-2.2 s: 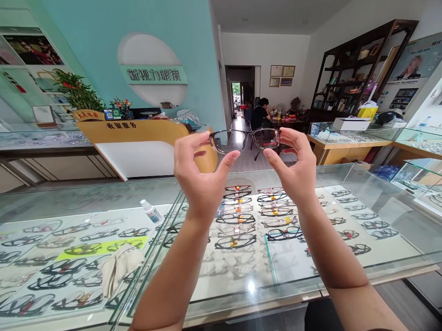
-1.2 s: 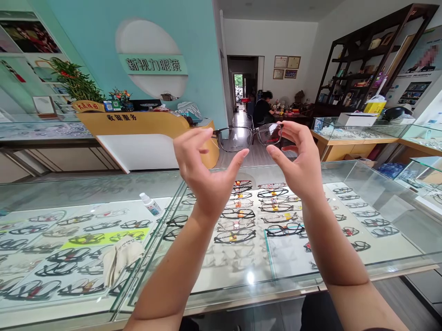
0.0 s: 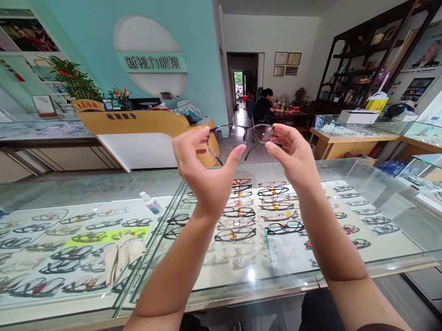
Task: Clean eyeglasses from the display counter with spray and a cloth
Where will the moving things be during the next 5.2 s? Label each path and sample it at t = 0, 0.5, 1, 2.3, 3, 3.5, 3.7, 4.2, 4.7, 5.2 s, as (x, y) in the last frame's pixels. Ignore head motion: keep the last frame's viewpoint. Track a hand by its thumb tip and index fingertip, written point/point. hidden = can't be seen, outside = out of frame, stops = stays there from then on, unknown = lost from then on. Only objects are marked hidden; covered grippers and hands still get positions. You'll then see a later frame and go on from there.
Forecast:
black-framed eyeglasses with red tag: (247, 133) (250, 132) (247, 132) (237, 133) (239, 135) (239, 137) (241, 139) (255, 152) (253, 153) (256, 146)
left hand: (245, 146)/(209, 130) (238, 143)/(219, 132) (242, 147)/(209, 129) (238, 146)/(194, 123) (237, 147)/(199, 125) (236, 151)/(206, 124) (236, 151)/(212, 126) (253, 162)/(234, 128) (255, 165)/(238, 127) (244, 150)/(238, 147)
right hand: (265, 145)/(271, 126) (267, 143)/(280, 123) (265, 144)/(272, 124) (260, 148)/(274, 119) (279, 134)/(271, 126) (276, 135)/(263, 130) (275, 135)/(262, 132) (262, 151)/(261, 153) (258, 156)/(257, 162) (262, 148)/(260, 152)

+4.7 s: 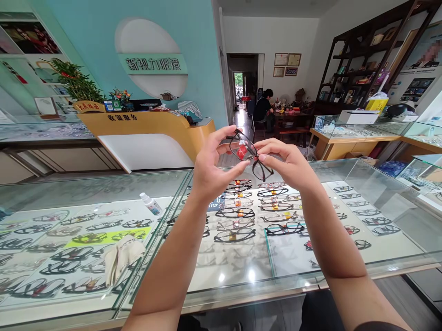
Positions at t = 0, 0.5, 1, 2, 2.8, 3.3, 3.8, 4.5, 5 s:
black-framed eyeglasses with red tag: (251, 154) (255, 147) (246, 139) (191, 213) stops
thin-rimmed eyeglasses with yellow tag: hidden hidden hidden (207, 200) (207, 200) (211, 194) (241, 182) (248, 191) (247, 191)
left hand: (253, 166)/(237, 128) (243, 152)/(237, 148) (253, 151)/(248, 152) (193, 208)/(193, 205) (198, 201)/(197, 198) (202, 199)/(199, 196) (242, 185)/(237, 184) (248, 195)/(244, 193) (248, 194)/(244, 194)
right hand: (257, 157)/(256, 163) (261, 149)/(258, 153) (251, 168)/(243, 154) (252, 198)/(266, 206) (250, 198)/(268, 205) (254, 193)/(270, 201) (266, 179)/(271, 193) (254, 193)/(265, 190) (251, 193)/(258, 191)

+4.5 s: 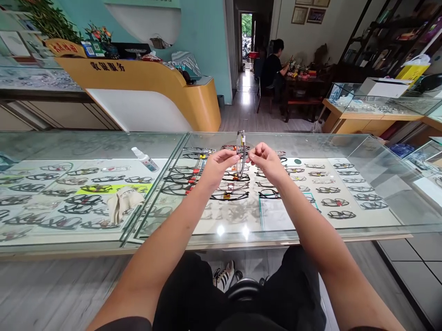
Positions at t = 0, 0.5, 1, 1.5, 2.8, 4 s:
thin-rimmed eyeglasses with yellow tag: (242, 154) (240, 154) (243, 154) (234, 151) (239, 145) (247, 149)
left hand: (241, 158)/(237, 156) (240, 157)/(238, 157) (243, 158)/(239, 158) (226, 144)/(220, 149) (235, 151)/(231, 152) (211, 143)/(198, 131)
right hand: (247, 155)/(259, 154) (243, 155)/(252, 156) (243, 160)/(248, 156) (253, 153)/(259, 151) (244, 159)/(243, 152) (241, 159)/(237, 156)

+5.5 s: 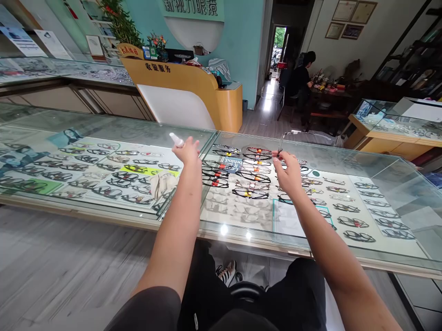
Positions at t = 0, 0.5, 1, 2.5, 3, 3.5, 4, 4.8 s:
small white spray bottle: (178, 143) (246, 143) (251, 152) (260, 163) (212, 136) (260, 164) (220, 136) (180, 146)
left hand: (192, 139)/(182, 139) (253, 141)/(249, 142) (247, 137)/(256, 153) (266, 159)/(257, 167) (218, 126)/(219, 138) (267, 161)/(258, 169) (225, 131)/(224, 141) (187, 147)/(184, 145)
right hand: (275, 159)/(271, 158) (279, 155)/(271, 155) (277, 155)/(268, 157) (279, 153)/(269, 154) stops

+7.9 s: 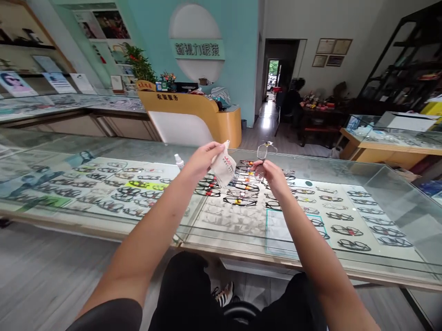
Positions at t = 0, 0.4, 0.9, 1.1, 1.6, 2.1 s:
thin-rimmed eyeglasses with yellow tag: (261, 160) (257, 161) (248, 168) stops
cream cleaning cloth: (223, 166) (246, 170) (241, 163) (244, 163) (246, 160) (251, 161)
left hand: (228, 146)/(222, 152) (246, 152)/(242, 156) (240, 150)/(242, 158) (240, 151)/(244, 159) (238, 150)/(245, 154) (246, 162)/(248, 159)
right hand: (261, 163)/(253, 165) (258, 166)/(250, 170) (250, 171)/(243, 178) stops

